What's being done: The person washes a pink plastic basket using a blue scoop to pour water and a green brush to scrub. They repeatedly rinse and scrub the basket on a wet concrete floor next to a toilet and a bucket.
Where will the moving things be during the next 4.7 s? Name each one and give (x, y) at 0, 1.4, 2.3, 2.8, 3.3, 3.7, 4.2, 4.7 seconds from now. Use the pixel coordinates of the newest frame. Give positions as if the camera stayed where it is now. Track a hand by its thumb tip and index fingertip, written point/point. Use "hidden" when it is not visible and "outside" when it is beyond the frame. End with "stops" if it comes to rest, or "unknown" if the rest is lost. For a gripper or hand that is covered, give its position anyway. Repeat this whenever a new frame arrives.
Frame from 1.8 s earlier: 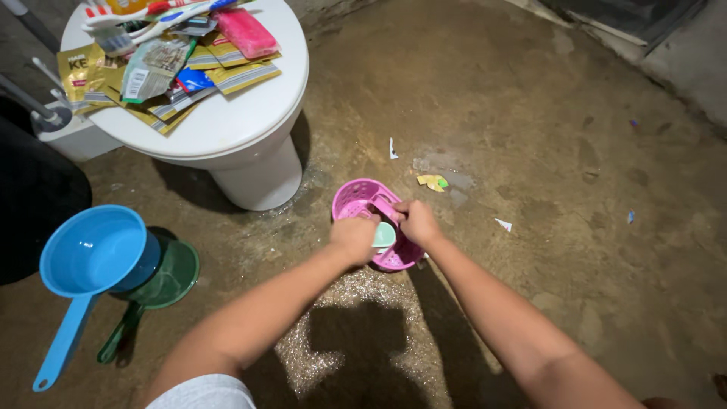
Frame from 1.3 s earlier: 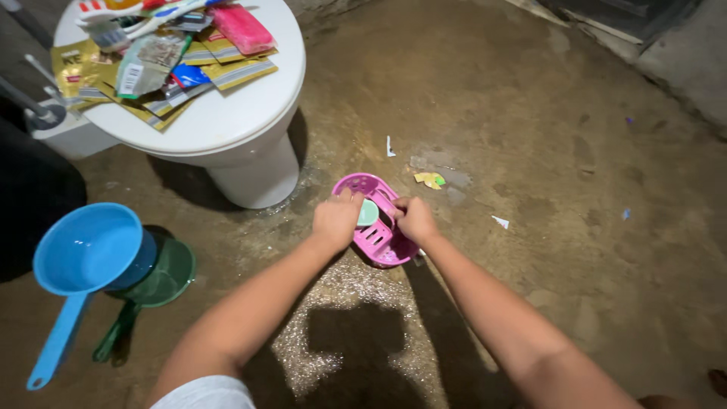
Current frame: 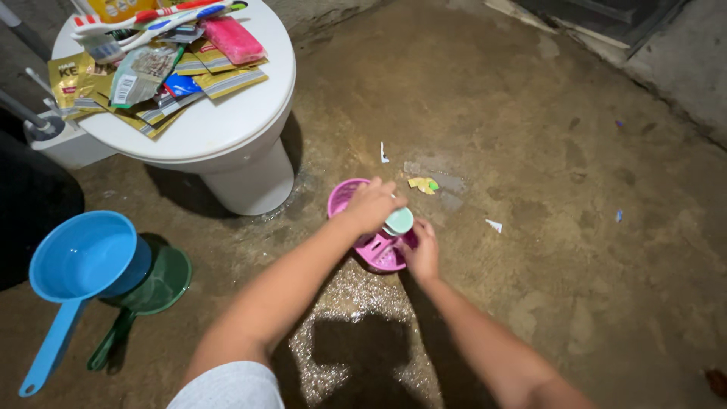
pink plastic basket: (371, 225) (377, 226) (377, 231) (379, 228) (371, 226) (407, 196) (411, 189) (403, 202)
mint green scrub brush: (395, 219) (394, 217) (387, 212) (365, 189) (364, 235) (387, 208) (367, 154) (392, 206)
left hand: (383, 207)/(398, 200) (391, 213)/(400, 204) (381, 222)/(403, 204) (364, 197)/(369, 173) (373, 227)/(349, 209) (399, 210)/(378, 180) (384, 165)/(354, 134) (397, 201)/(380, 167)
right hand: (400, 245)/(406, 221) (414, 249)/(405, 225) (412, 250)/(402, 228) (413, 249)/(405, 222) (374, 214)/(376, 213) (403, 181)/(402, 192) (404, 166)/(405, 177) (411, 172)/(409, 192)

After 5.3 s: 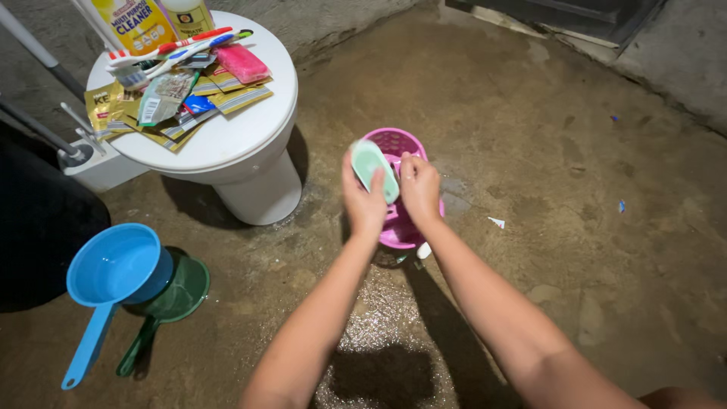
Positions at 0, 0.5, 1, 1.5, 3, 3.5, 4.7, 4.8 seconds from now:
pink plastic basket: (398, 189) (381, 221) (380, 225) stops
mint green scrub brush: (374, 170) (367, 189) (369, 218) (377, 220) (378, 224) (359, 198) (369, 217) (366, 207)
left hand: (381, 173)/(354, 151) (370, 187)/(356, 165) (379, 220)/(359, 199) (385, 221)/(372, 196) (379, 225)/(368, 195) (364, 208)/(355, 187) (367, 217)/(362, 192) (367, 212)/(361, 189)
right hand: (409, 155)/(405, 174) (395, 194)/(387, 211) (399, 214)/(408, 201) (399, 215)/(399, 209) stops

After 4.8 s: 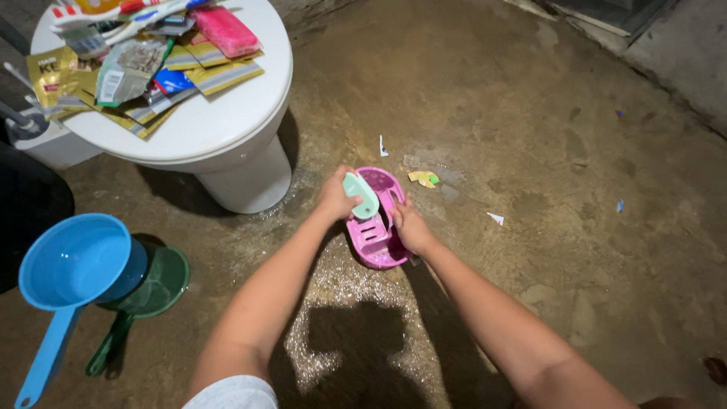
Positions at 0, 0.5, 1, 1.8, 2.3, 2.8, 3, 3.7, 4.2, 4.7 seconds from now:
pink plastic basket: (377, 217) (377, 215) (376, 214) (374, 217) (374, 213) (377, 214) (375, 213) (373, 214) (376, 215) (383, 200)
mint green scrub brush: (360, 195) (364, 205) (349, 187) (366, 219) (366, 206) (349, 186) (364, 208) (350, 210) (335, 193) (338, 167)
left hand: (362, 200)/(356, 175) (363, 210)/(359, 190) (351, 202)/(349, 179) (362, 215)/(363, 193) (364, 216)/(366, 196) (354, 192)/(348, 172) (362, 207)/(354, 187) (350, 203)/(338, 187) (337, 187)/(320, 178) (339, 167)/(327, 138)

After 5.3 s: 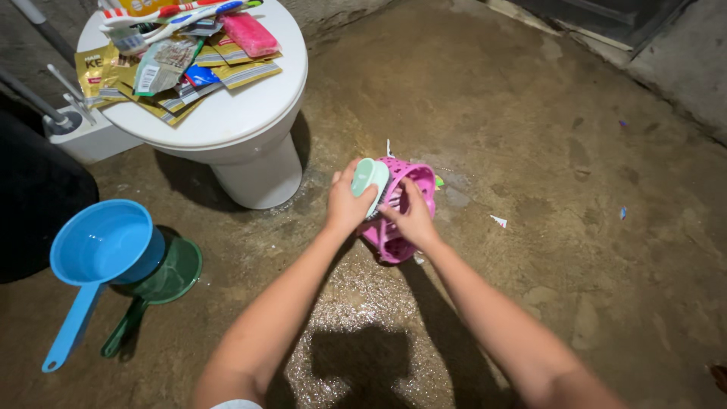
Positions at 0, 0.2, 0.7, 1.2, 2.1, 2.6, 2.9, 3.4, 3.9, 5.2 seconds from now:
pink plastic basket: (398, 208) (403, 203) (397, 205) (393, 206) (400, 220) (398, 209) (404, 211) (406, 208) (405, 211) (383, 182)
mint green scrub brush: (369, 185) (378, 185) (383, 181) (364, 170) (407, 204) (371, 179) (397, 209) (387, 208) (385, 199) (345, 172)
left hand: (373, 188)/(358, 158) (383, 199)/(373, 165) (387, 193)/(384, 161) (373, 179)/(364, 150) (394, 201)/(410, 186) (378, 193)/(385, 165) (393, 215)/(409, 199) (386, 214)/(400, 196) (384, 207)/(395, 184) (354, 174)/(331, 154)
right hand: (387, 204)/(397, 180) (389, 205)/(392, 179) (401, 212)/(395, 198) (401, 214)/(395, 202) (407, 212)/(397, 199) (412, 213)/(403, 207) (405, 214)/(397, 207) (412, 212)/(404, 204) (412, 212)/(404, 206) (396, 200)/(395, 189)

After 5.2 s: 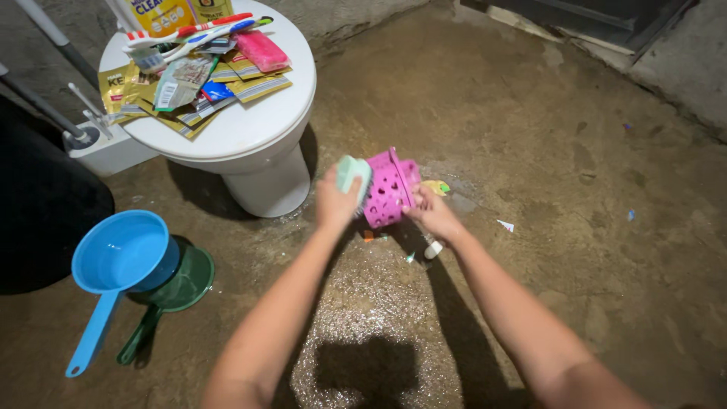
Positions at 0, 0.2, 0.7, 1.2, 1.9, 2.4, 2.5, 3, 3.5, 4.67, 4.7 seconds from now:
pink plastic basket: (390, 190) (396, 197) (399, 216) (404, 214) (386, 205) (383, 213) (387, 216) (392, 214) (391, 222) (387, 215) (386, 213)
mint green scrub brush: (352, 181) (395, 214) (400, 225) (390, 221) (398, 210) (384, 211) (375, 191) (378, 185) (392, 189) (381, 189) (385, 201)
left hand: (361, 182)/(338, 164) (402, 228)/(377, 192) (406, 238)/(411, 210) (398, 230)/(391, 201) (410, 217)/(382, 194) (395, 198)/(367, 186) (386, 179)/(357, 169) (389, 174)/(362, 159) (406, 186)/(386, 164) (387, 201)/(377, 169) (390, 215)/(382, 181)
right hand: (403, 207)/(402, 197) (399, 225)/(393, 216) (399, 265)/(394, 260) (427, 215)/(434, 201) (409, 211)/(404, 201) (399, 213)/(395, 202) (400, 217)/(396, 203) (400, 236)/(400, 205) (405, 242)/(399, 208) (398, 230)/(399, 207) (398, 228)/(399, 206)

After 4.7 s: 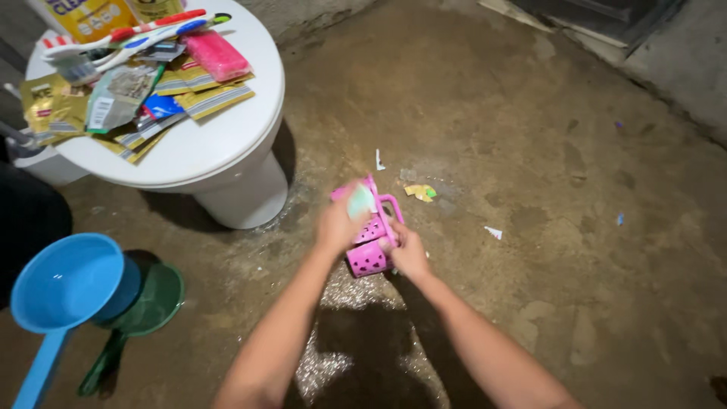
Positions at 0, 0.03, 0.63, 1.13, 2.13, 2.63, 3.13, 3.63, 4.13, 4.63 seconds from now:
pink plastic basket: (368, 227) (367, 224) (372, 229) (364, 230) (368, 205) (372, 208) (384, 209) (396, 199) (390, 207) (387, 224)
mint green scrub brush: (360, 202) (365, 215) (341, 195) (362, 212) (323, 216) (328, 214) (376, 202) (367, 212) (365, 194) (349, 215)
left hand: (367, 215)/(356, 180) (370, 230)/(362, 193) (358, 213)/(345, 188) (365, 215)/(350, 188) (318, 202)/(311, 188) (339, 215)/(315, 189) (385, 209)/(362, 177) (382, 216)/(357, 188) (380, 202)/(362, 172) (364, 226)/(351, 199)
right hand: (379, 243)/(382, 217) (379, 241)/(381, 217) (385, 242)/(389, 220) (380, 240)/(383, 218) (381, 239)/(388, 213) (394, 193)/(380, 193) (395, 199)/(381, 198) (416, 192)/(403, 193) (384, 210)/(377, 208) (375, 271)/(368, 246)

